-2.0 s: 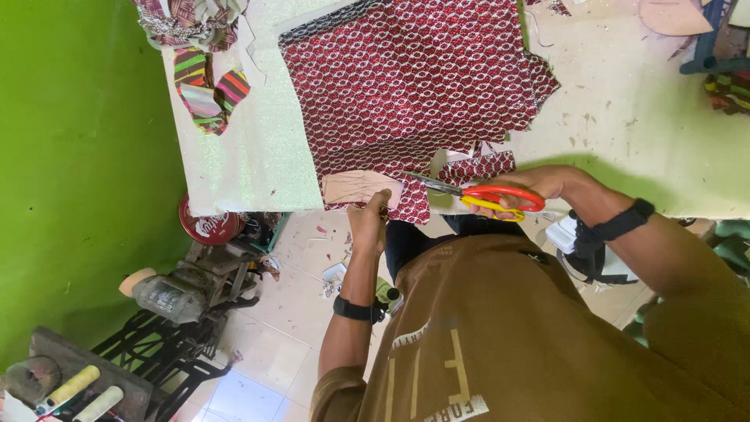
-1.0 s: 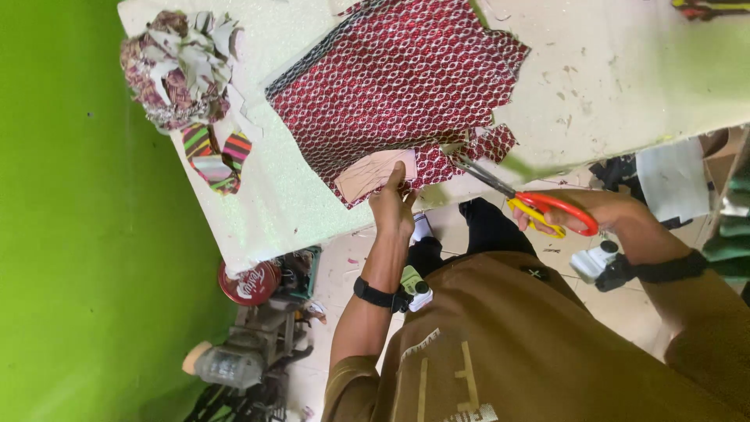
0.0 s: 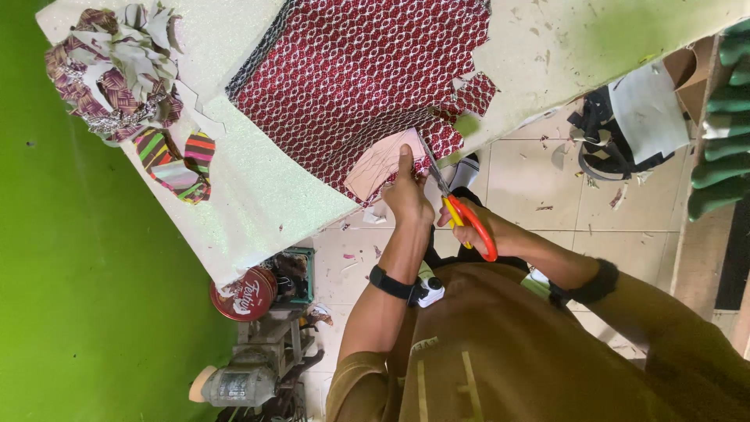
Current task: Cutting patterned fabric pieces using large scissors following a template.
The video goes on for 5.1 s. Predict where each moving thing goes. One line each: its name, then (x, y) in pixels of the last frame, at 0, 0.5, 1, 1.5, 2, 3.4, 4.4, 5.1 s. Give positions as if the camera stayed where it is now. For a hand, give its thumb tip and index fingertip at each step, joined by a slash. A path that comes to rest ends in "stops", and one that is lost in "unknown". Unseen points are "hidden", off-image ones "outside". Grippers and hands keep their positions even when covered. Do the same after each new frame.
large scissors with red and yellow handles: (451, 200) (454, 206) (456, 207) (460, 198) (458, 199) (463, 198) stops
pink template with red patterned fabric piece: (384, 164) (390, 165) (390, 166) (389, 161) (388, 158) (399, 164) (406, 175) (409, 179)
large red patterned fabric sheet: (363, 70) (370, 77) (368, 77) (367, 76) (366, 74) (375, 75) stops
left hand: (406, 150)/(402, 150) (414, 153)/(405, 151) (415, 153)/(410, 151) (414, 146)/(409, 146) (413, 145)/(410, 147) (426, 151)/(414, 149) (430, 164)/(422, 161) (433, 168)/(422, 165)
right hand: (455, 230)/(442, 212) (450, 238)/(449, 222) (451, 231)/(450, 225) (478, 228)/(451, 220) (473, 226)/(450, 222) (461, 219)/(458, 223) (460, 214)/(464, 226) (461, 215)/(466, 225)

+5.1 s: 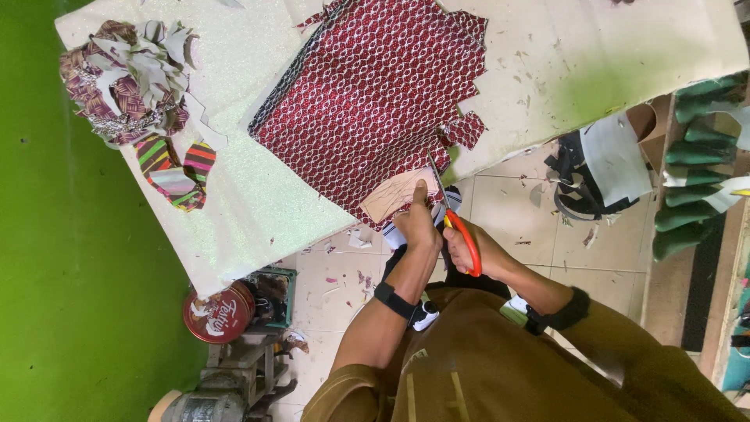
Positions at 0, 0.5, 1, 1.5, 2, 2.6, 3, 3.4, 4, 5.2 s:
large scissors with red and yellow handles: (450, 213) (451, 214) (488, 214) (494, 187) (458, 161) (468, 147) (461, 155) (450, 157) (444, 157) (421, 157)
pink template with red patterned fabric piece: (397, 193) (399, 196) (386, 180) (365, 196) (364, 207) (365, 207) (372, 205) (372, 205) (375, 205) (382, 197)
large red patterned fabric sheet: (374, 100) (376, 102) (374, 83) (365, 91) (349, 91) stops
left hand: (421, 184)/(411, 181) (423, 186)/(416, 185) (410, 174)/(403, 171) (388, 189)/(382, 184) (385, 199)/(382, 195) (387, 198)/(384, 194) (393, 194)/(390, 190) (395, 195)/(393, 193) (397, 196)/(396, 192) (404, 186)/(407, 182)
right hand: (445, 229)/(449, 239) (445, 229)/(451, 240) (516, 220)/(488, 242) (530, 179)/(496, 209) (484, 146)/(468, 183) (508, 129)/(488, 170) (495, 144)/(477, 178) (479, 136)/(473, 176) (469, 138)/(470, 178) (435, 141)/(449, 173)

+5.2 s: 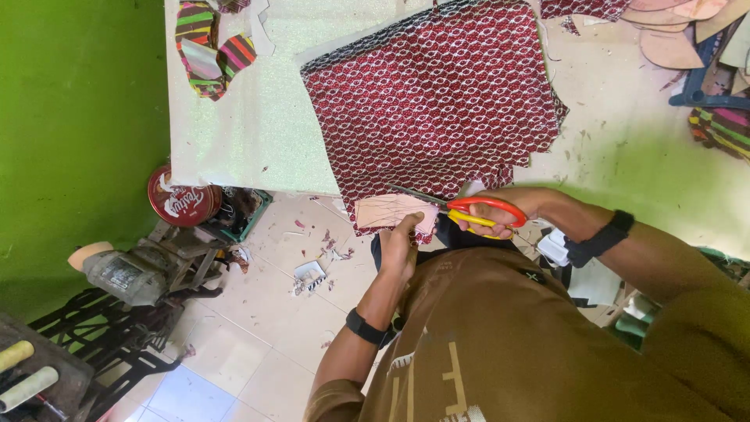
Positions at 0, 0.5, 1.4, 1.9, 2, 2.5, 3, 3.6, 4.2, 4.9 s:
large scissors with red and yellow handles: (452, 207) (447, 204) (437, 196) (434, 193) (434, 192) (488, 194) (427, 169) (417, 194) (462, 213) (445, 211)
pink template with red patterned fabric piece: (395, 213) (394, 216) (398, 217) (402, 217) (406, 216) (398, 211) (390, 205) (393, 223) (386, 233) (391, 240)
large red patterned fabric sheet: (430, 103) (429, 105) (429, 104) (433, 102) (435, 101) (433, 102) (423, 107) (431, 112) (428, 119) (428, 118)
left hand: (419, 216)/(424, 213) (417, 219)/(421, 214) (421, 223)/(423, 217) (425, 223)/(427, 218) (429, 224)/(429, 215) (419, 215)/(424, 213) (412, 207)/(410, 199) (388, 213)/(383, 208) (377, 222)/(375, 216) (381, 230)/(378, 224)
right hand: (474, 207)/(465, 233) (465, 201)/(462, 227) (451, 198)/(454, 213) (454, 191)/(453, 211) (453, 194)/(449, 209) (522, 212)/(507, 214) (422, 204)/(434, 188) (420, 230)/(424, 210) (486, 224)/(469, 231) (469, 220)/(452, 230)

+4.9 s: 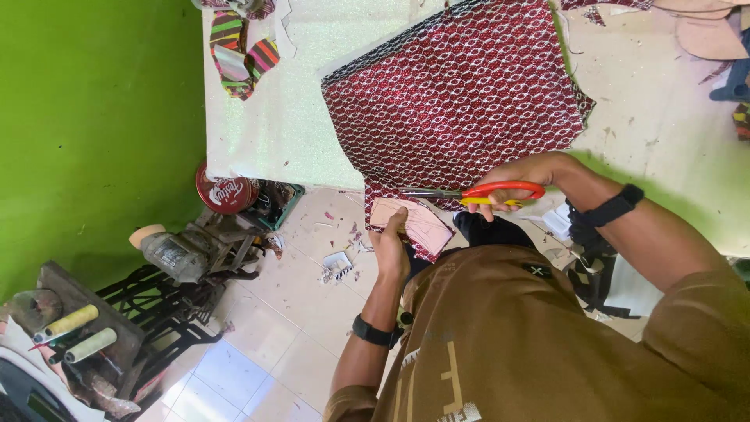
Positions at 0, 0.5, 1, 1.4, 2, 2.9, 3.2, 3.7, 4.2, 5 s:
large scissors with red and yellow handles: (466, 195) (451, 190) (453, 190) (447, 189) (442, 191) (435, 190) (435, 187) (433, 186) (427, 186) (528, 131)
pink template with red patterned fabric piece: (411, 223) (412, 219) (413, 217) (413, 216) (415, 218) (416, 220) (418, 221) (422, 223) (425, 227) (473, 156)
left hand: (401, 212)/(399, 206) (402, 210)/(400, 202) (402, 208)/(399, 200) (403, 206)/(402, 200) (403, 206)/(399, 199) (408, 208)/(403, 198) (410, 209)/(406, 200) (416, 209)/(417, 205) (421, 213)/(420, 207) (471, 143)/(470, 138)
right hand: (489, 203)/(473, 215) (475, 205)/(464, 210) (489, 212)/(468, 210) (478, 211)/(465, 209) (464, 214)/(454, 209) (464, 205)/(449, 206) (463, 210)/(452, 204) (465, 210)/(447, 200) (453, 209)/(447, 201) (504, 180)/(520, 149)

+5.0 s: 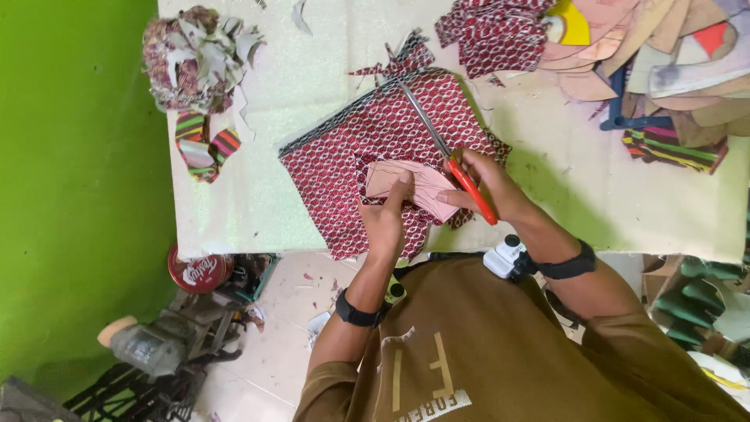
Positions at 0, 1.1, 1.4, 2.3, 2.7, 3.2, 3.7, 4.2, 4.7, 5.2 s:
large scissors with red and yellow handles: (450, 159) (402, 157) (409, 207) (410, 226) (410, 224) (410, 231) (408, 229) (405, 227) (403, 225) (398, 228)
pink template with red patterned fabric piece: (410, 186) (342, 168) (330, 174) (352, 188) (349, 187) (350, 190) (346, 189) (346, 188) (347, 192) (341, 194)
left hand: (405, 176)/(404, 172) (348, 168)/(354, 188) (335, 176)/(340, 182) (357, 189)/(360, 203) (355, 187)/(355, 205) (355, 190)/(358, 200) (353, 191)/(353, 201) (351, 190)/(346, 209) (353, 194)/(351, 207) (346, 195)/(351, 184)
right hand: (440, 202)/(448, 175) (381, 189)/(392, 175) (405, 234)/(398, 214) (407, 263)/(408, 242) (406, 268)/(416, 241) (414, 283)/(413, 243) (402, 276)/(406, 244) (417, 290)/(404, 243) (409, 291)/(407, 241) (403, 290)/(407, 244)

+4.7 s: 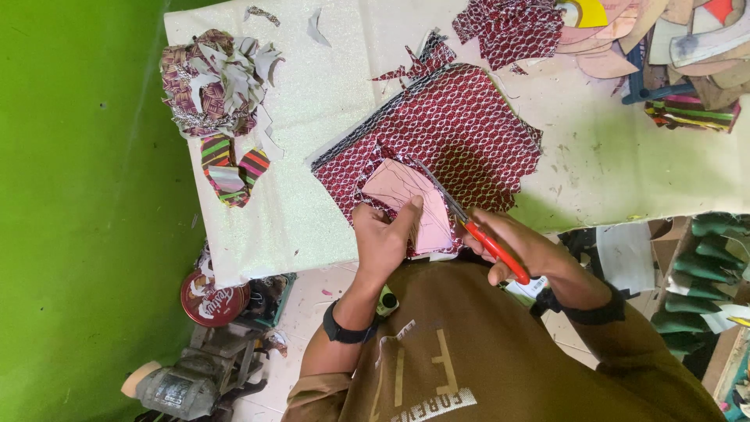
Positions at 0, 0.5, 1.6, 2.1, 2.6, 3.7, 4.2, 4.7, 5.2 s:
large scissors with red and yellow handles: (468, 224) (464, 227) (465, 228) (467, 231) (485, 232) (464, 180) (476, 235) (478, 254) (462, 241)
pink template with red patterned fabric piece: (410, 200) (403, 204) (412, 212) (415, 219) (397, 207) (408, 207) (395, 212) (398, 218) (419, 232)
left hand: (417, 202)/(416, 214) (409, 204)/(411, 192) (419, 212)/(423, 212) (421, 218)/(425, 209) (404, 208)/(408, 204) (397, 188)/(400, 206) (382, 190)/(385, 192) (386, 198)/(388, 202) (414, 212)/(417, 215)
right hand: (495, 287)/(470, 238) (489, 286)/(470, 242) (496, 293)/(471, 247) (491, 293)/(465, 242) (509, 302)/(475, 244) (436, 220)/(453, 201) (474, 262)/(461, 236) (486, 291)/(468, 273) (467, 264)/(459, 253)

